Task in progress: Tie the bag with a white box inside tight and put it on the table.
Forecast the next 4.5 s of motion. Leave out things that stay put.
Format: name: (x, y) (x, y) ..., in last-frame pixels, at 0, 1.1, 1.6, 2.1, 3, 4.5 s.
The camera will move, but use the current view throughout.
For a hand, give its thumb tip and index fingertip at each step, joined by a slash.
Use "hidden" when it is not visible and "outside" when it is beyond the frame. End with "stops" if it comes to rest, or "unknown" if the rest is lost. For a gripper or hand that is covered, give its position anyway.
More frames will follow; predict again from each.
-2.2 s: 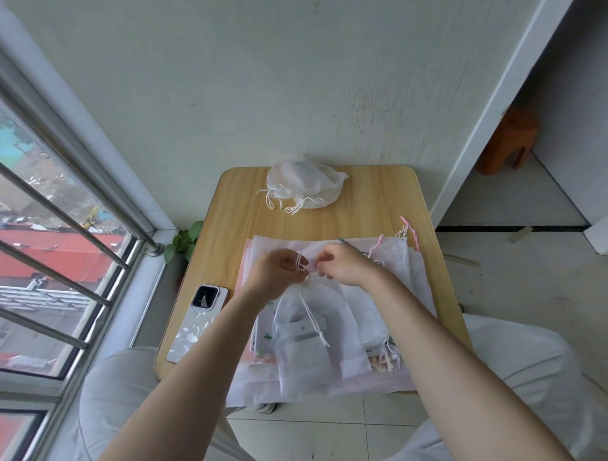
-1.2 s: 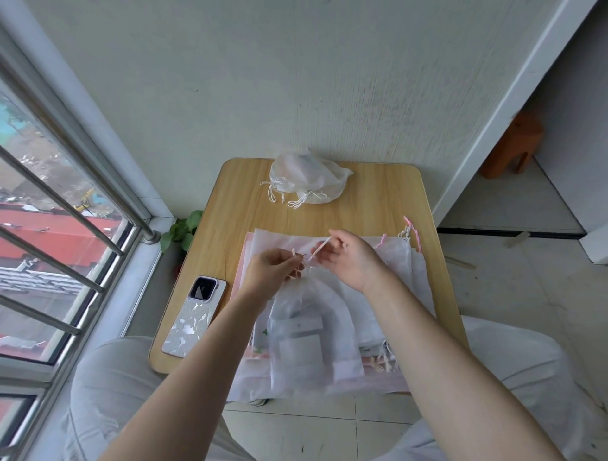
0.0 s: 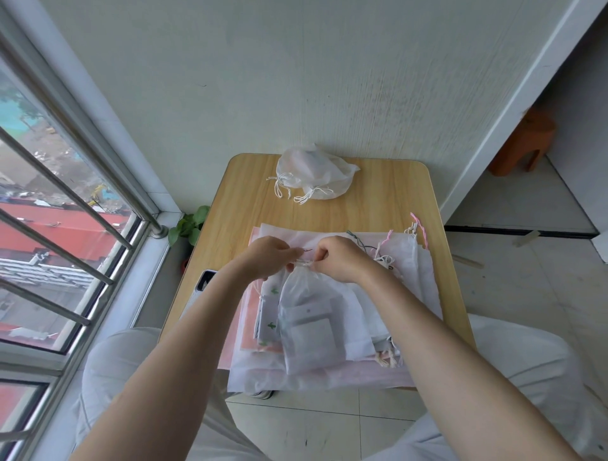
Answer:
white drawstring bag with white box: (321, 321) (314, 329) (320, 330) (322, 327) (325, 329) (303, 321)
left hand: (299, 248)/(288, 270) (317, 266)/(304, 276) (302, 256)/(305, 275) (305, 256)/(304, 268) (319, 264)/(304, 275) (304, 262)/(297, 266)
right hand: (315, 261)/(319, 264) (307, 238)/(296, 223) (306, 264)/(306, 261) (321, 258)/(321, 257) (314, 259)/(316, 255) (323, 262)/(324, 261)

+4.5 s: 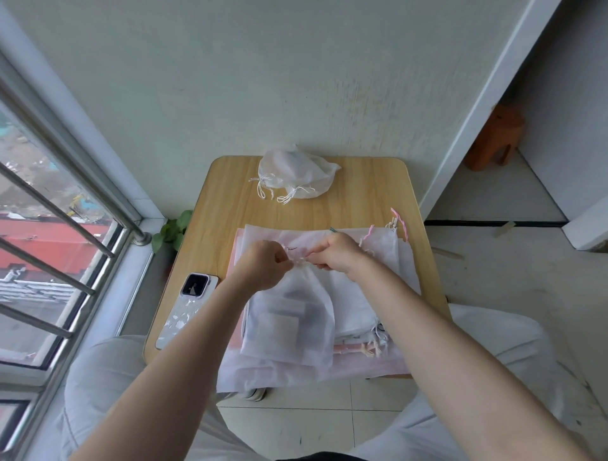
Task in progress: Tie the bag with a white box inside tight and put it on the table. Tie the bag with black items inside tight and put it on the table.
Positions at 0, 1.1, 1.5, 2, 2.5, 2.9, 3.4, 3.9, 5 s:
white drawstring bag with white box: (291, 318) (285, 165) (302, 170) stops
white drawstring bag with black cable: hidden (320, 297) (324, 298) (327, 294) (284, 321) (280, 320) (277, 317) (290, 322) (292, 325)
left hand: (288, 259)/(281, 264) (274, 175)/(269, 188) (311, 270)/(309, 256) (319, 249)/(312, 260) (263, 240)/(268, 255) (229, 244)/(235, 247) (207, 246)/(210, 251) (227, 227)/(231, 235) (293, 257)/(294, 268)
right hand: (308, 259)/(308, 258) (300, 149)/(296, 129) (335, 255)/(339, 252) (329, 236)/(325, 233) (282, 262)/(275, 266) (289, 248)/(295, 267) (320, 231)/(335, 243) (333, 236)/(339, 237) (299, 230)/(298, 236)

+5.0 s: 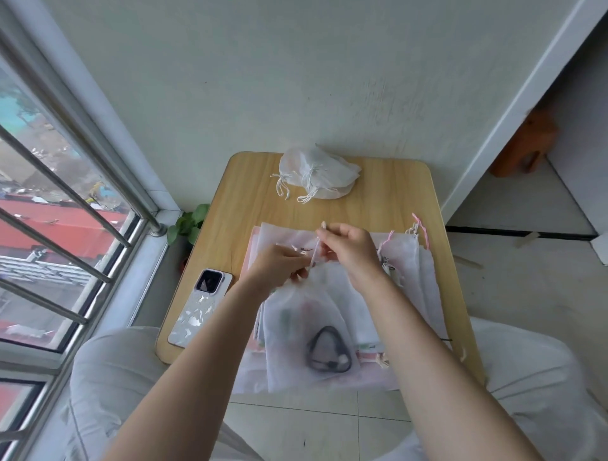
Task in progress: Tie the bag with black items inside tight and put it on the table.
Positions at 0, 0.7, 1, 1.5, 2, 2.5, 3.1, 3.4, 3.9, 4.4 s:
left hand: (310, 260)/(310, 271) (301, 250)/(304, 260) (300, 262)/(300, 258) (295, 257)/(294, 251) (298, 252)/(294, 249) (281, 261)/(283, 266) (291, 262)/(307, 261) (288, 259)/(276, 272) (304, 256)/(309, 263) (308, 263)/(294, 278)
right hand: (318, 233)/(317, 239) (307, 255)/(309, 269) (297, 268)/(298, 281) (300, 257)/(298, 259) (312, 253)/(313, 257) (329, 240)/(340, 241) (308, 275)/(312, 279) (313, 267)/(322, 276) (304, 267)/(315, 275) (298, 242)/(307, 255)

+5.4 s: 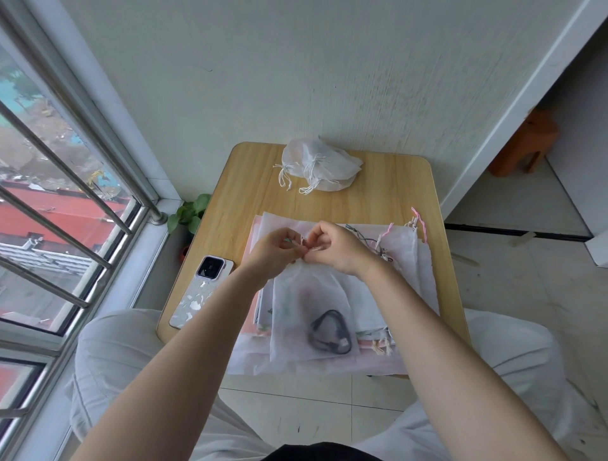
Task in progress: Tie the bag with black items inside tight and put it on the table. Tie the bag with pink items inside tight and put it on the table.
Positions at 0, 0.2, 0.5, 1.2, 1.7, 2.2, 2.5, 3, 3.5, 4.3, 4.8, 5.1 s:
white drawstring bag with black cable: (311, 314) (311, 314) (310, 314) (310, 310) (309, 312) (310, 310) (309, 309) (306, 306) (304, 306) (331, 280) (318, 143) (319, 140)
left hand: (305, 249)/(301, 245) (308, 247)/(296, 247) (310, 254)/(300, 251) (305, 249)/(306, 243) (307, 249)/(307, 247) (312, 249)/(304, 247) (309, 246)/(302, 242) (306, 248)/(291, 236) (306, 246)/(302, 248) (309, 230)/(298, 232) (302, 192)/(301, 194) (326, 267)/(325, 247)
right hand: (307, 259)/(312, 246) (308, 260)/(311, 251) (309, 250)/(309, 247) (313, 244)/(311, 246) (310, 248)/(310, 243) (312, 245)/(309, 243) (318, 246)/(312, 244) (312, 252)/(304, 256) (310, 251)/(307, 248) (327, 249)/(338, 248) (335, 168)/(333, 173) (356, 239)/(353, 243)

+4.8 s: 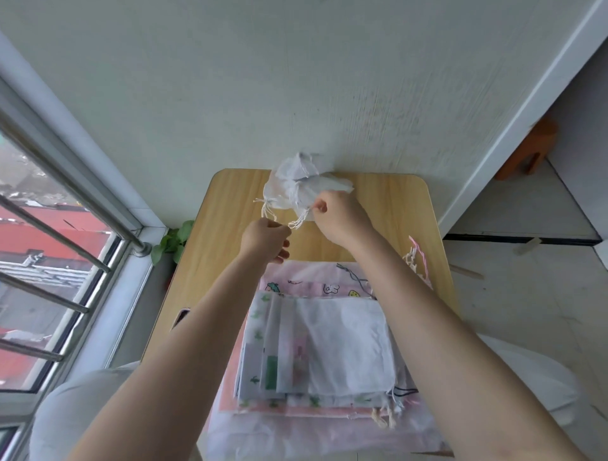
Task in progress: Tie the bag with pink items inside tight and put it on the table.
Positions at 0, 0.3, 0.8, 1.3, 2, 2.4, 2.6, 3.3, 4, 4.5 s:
white drawstring bag with pink items: (334, 346) (336, 345) (344, 349) (312, 332) (276, 364) (292, 364) (295, 372) (298, 375) (300, 391) (299, 386)
left hand: (286, 233)/(285, 235) (317, 315)/(316, 290) (341, 298)/(337, 295) (285, 306)/(284, 311) (214, 277)/(219, 279) (223, 281)/(234, 287) (239, 286)/(249, 294) (240, 294)/(235, 320) (294, 302)/(303, 318) (291, 294)/(294, 310)
right hand: (320, 206)/(318, 210) (349, 283)/(346, 287) (342, 290)/(344, 289) (325, 272)/(327, 280) (280, 286)/(311, 297) (323, 269)/(329, 277) (324, 268)/(337, 283) (312, 294)/(312, 316) (301, 281)/(300, 293) (300, 290)/(306, 313)

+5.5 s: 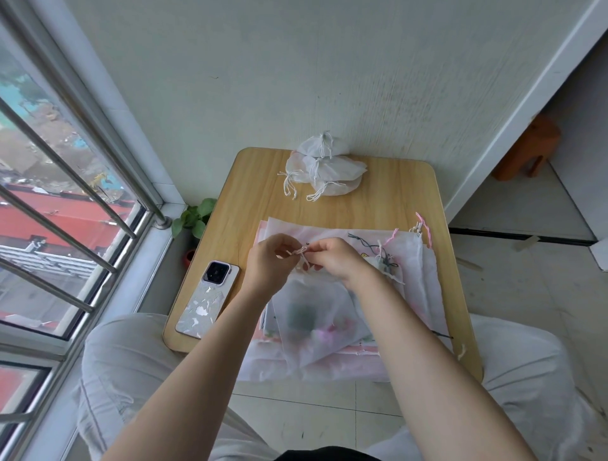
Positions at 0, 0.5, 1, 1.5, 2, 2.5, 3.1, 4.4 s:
white drawstring bag with pink items: (316, 317) (315, 317) (314, 318) (323, 303) (326, 308) (329, 309) (323, 307) (322, 310)
left hand: (299, 256)/(300, 250) (301, 255)/(305, 252) (295, 245)/(301, 254) (285, 251)/(279, 264) (251, 241)/(227, 223) (316, 276)/(310, 258) (304, 255)/(302, 267) (320, 256)/(318, 269)
right hand: (305, 256)/(299, 257) (301, 266)/(296, 261) (318, 246)/(319, 251) (328, 235)/(339, 236) (314, 277)/(316, 264) (322, 254)/(316, 254) (314, 261)/(321, 258) (313, 217)/(309, 214)

